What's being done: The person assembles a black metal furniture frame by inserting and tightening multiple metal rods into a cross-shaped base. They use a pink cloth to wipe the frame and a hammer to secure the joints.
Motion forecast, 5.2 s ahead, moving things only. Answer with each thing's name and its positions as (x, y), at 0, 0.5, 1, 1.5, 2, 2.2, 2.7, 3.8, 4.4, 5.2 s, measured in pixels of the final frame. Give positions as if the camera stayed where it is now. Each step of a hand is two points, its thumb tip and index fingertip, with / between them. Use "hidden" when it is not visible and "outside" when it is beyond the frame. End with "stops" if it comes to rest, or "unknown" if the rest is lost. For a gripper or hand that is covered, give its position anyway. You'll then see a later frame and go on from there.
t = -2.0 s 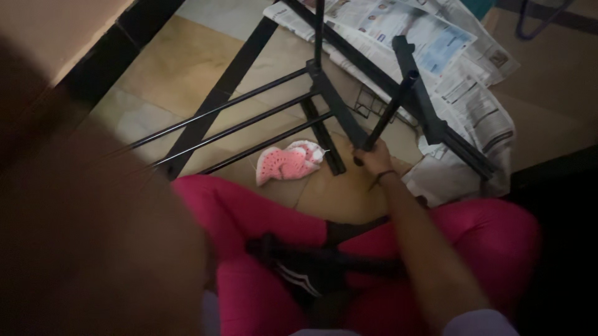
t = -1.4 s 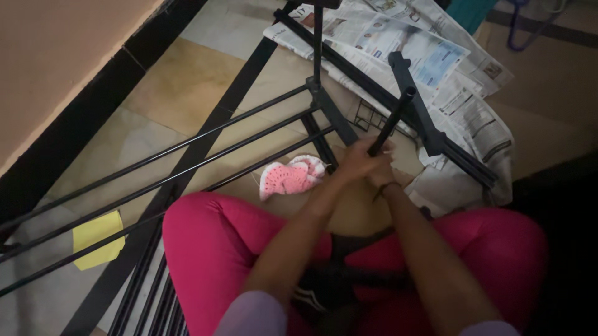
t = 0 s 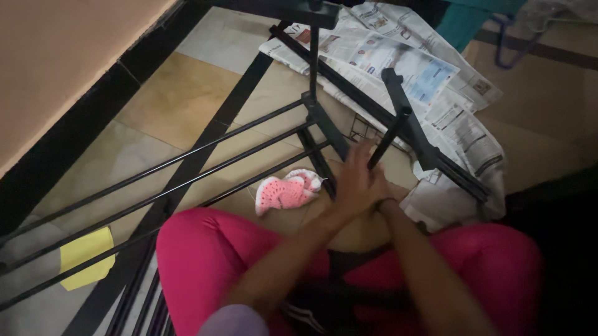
black three-rail rack frame: (163, 192) (167, 196) (166, 196) (164, 195) (151, 202) (152, 200) (146, 198) (136, 204) (147, 201) (144, 199)
left hand: (383, 167)/(376, 145) (371, 177)/(377, 165) (365, 177)/(361, 173) (376, 191)/(381, 185) (344, 185)/(345, 152) (359, 182)/(349, 147) (364, 167)/(341, 139) (367, 182)/(336, 145) (356, 166)/(343, 144) (352, 165)/(341, 143)
right hand: (359, 174)/(358, 165) (358, 176)/(363, 168) (353, 178)/(357, 165) (350, 180)/(354, 168) (369, 150)/(376, 148) (364, 139)/(373, 151) (371, 129)/(367, 153) (363, 143)/(368, 157) (359, 138)/(365, 149) (358, 141)/(363, 146)

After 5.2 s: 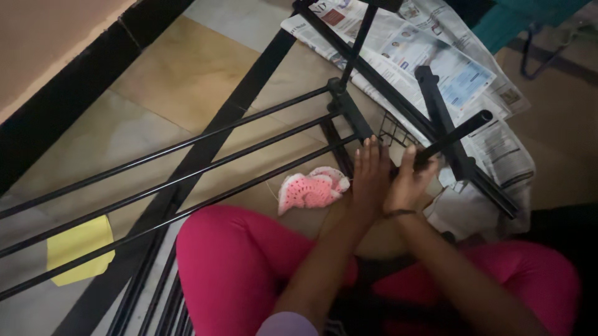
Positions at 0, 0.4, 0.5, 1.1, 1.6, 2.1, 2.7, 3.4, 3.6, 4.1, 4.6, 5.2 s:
short black metal rod: (443, 145) (445, 142) (445, 139) (436, 143) (447, 139) (431, 140) (439, 146) (439, 137) (437, 146) (438, 138) (441, 140) (423, 142)
black three-rail rack frame: (157, 189) (155, 190) (153, 190) (153, 188) (158, 185) (164, 186) (172, 182) (176, 179) (176, 183) (169, 183) (173, 177) (170, 191)
left hand: (391, 168)/(383, 143) (401, 181)/(381, 143) (409, 183)/(380, 141) (386, 162)/(380, 139) (409, 187)/(380, 141) (421, 172)/(413, 138) (447, 166)/(434, 169) (453, 162)/(452, 167) (458, 167)/(441, 172) (460, 142)/(450, 143) (451, 153)/(440, 158) (407, 199)/(431, 190)
right hand: (412, 146)/(414, 151) (412, 139)/(411, 150) (409, 143)/(413, 155) (410, 136)/(408, 139) (403, 154)/(419, 163) (408, 185)/(407, 157) (381, 179)/(389, 159) (384, 172)/(389, 161) (384, 172)/(390, 164) (383, 168)/(389, 167) (423, 151)/(416, 158) (377, 174)/(379, 165)

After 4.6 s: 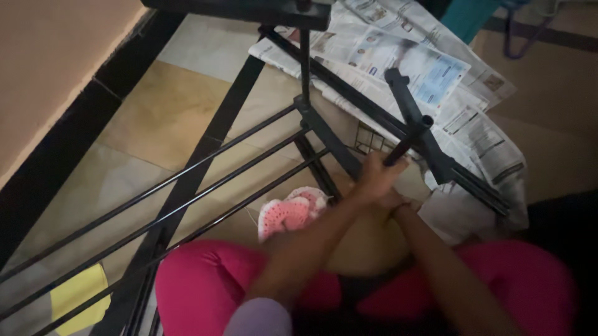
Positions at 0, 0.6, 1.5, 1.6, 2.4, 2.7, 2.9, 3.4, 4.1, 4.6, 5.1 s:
short black metal rod: (402, 149) (384, 154) (371, 144) (374, 146) (372, 144) (382, 149) (380, 158) (399, 158) (396, 145) (394, 149) (399, 149)
black three-rail rack frame: (148, 224) (149, 238) (146, 227) (151, 224) (145, 226) (154, 227) (149, 234) (135, 246) (140, 244) (142, 243) (128, 253)
left hand: (407, 163)/(400, 169) (367, 216)/(386, 205) (379, 192)/(373, 185) (377, 194)/(373, 187) (376, 196)/(377, 190) (391, 199)/(384, 185) (388, 187)/(377, 162) (362, 196)/(350, 167) (372, 197)/(344, 160) (357, 183)/(347, 157) (374, 204)/(347, 166)
right hand: (391, 161)/(385, 169) (354, 189)/(354, 179) (351, 189)/(353, 174) (351, 189)/(353, 173) (351, 186)/(352, 173) (355, 185)/(353, 173) (356, 187)/(358, 172) (372, 165)/(379, 156) (372, 147)/(374, 163) (369, 156)/(372, 165) (369, 167)/(379, 176)

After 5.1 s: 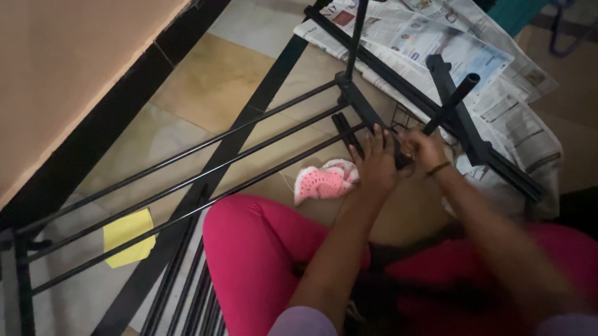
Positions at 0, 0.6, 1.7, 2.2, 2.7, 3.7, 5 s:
short black metal rod: (441, 117) (432, 125) (433, 117) (491, 85) (456, 139) (422, 144) (388, 166)
pink and white crocheted cloth: (325, 180) (325, 180) (325, 180) (325, 180) (326, 180) (366, 172) (300, 139)
left hand: (408, 169)/(386, 130) (392, 175)/(384, 136) (390, 167)/(381, 131) (411, 171)/(379, 130) (352, 178)/(349, 145) (351, 162)/(361, 170) (287, 122)/(295, 122)
right hand: (407, 134)/(416, 144) (406, 118)/(411, 140) (408, 115)/(406, 133) (441, 95)/(447, 121) (431, 140)/(414, 145) (388, 156)/(392, 151) (386, 172)/(390, 175)

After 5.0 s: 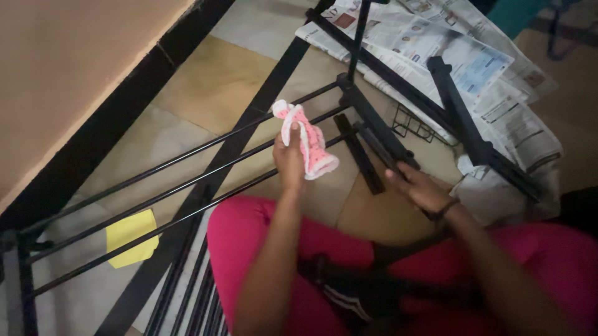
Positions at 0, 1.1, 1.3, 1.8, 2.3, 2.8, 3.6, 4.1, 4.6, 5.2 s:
short black metal rod: (392, 168) (353, 161) (347, 162) stops
black three-rail rack frame: (187, 181) (187, 181) (175, 189) (185, 189) (193, 191) (202, 205) (193, 204) (195, 207) (199, 208) (205, 210)
pink and white crocheted cloth: (306, 142) (311, 140) (315, 145) (322, 175) (317, 176) (342, 196) (322, 144) (324, 158) (318, 159) (330, 158)
black plastic side bracket: outside outside outside outside outside outside outside outside (364, 26) (355, 84)
left hand: (294, 125)/(300, 125) (298, 124)/(306, 123) (310, 125)/(307, 125) (338, 168)/(326, 161) (333, 178)/(325, 164) (343, 211)/(338, 201) (334, 153)/(343, 140) (349, 161)/(346, 154) (336, 165)/(339, 151) (328, 155)/(308, 141)
right hand: (389, 174)/(393, 177) (364, 168)/(363, 153) (369, 155)/(372, 136) (400, 177)/(402, 141) (405, 185)/(409, 147) (409, 217)/(416, 186) (406, 219)/(414, 203) (375, 147)/(377, 108) (351, 49)/(356, 2) (347, 79)/(356, 75)

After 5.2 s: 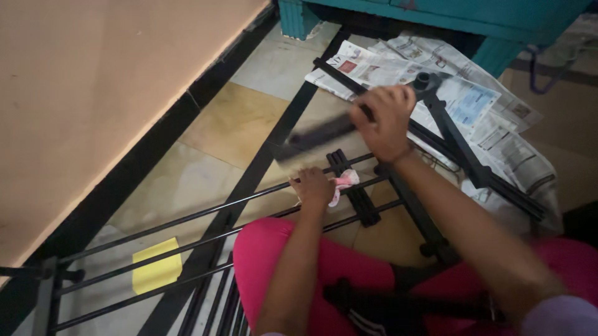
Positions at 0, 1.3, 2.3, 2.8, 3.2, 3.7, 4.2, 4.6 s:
pink and white crocheted cloth: (335, 185) (320, 191) stops
black plastic side bracket: (353, 119) (521, 116) (447, 62) (369, 58) (355, 60) (348, 65) (366, 64) (363, 62)
left hand: (333, 181)/(314, 170) (428, 123)/(419, 106) (420, 103)/(412, 108) (416, 102)/(410, 104) (417, 103)/(410, 115) (417, 102)/(409, 106) (422, 104)/(415, 101) (409, 100)/(409, 103)
right hand: (351, 112)/(357, 109) (394, 85)/(430, 77) (402, 66)/(426, 72) (404, 99)/(380, 68) (390, 100)/(407, 82) (390, 102)/(403, 83) (441, 109)/(417, 107) (423, 109)/(394, 105)

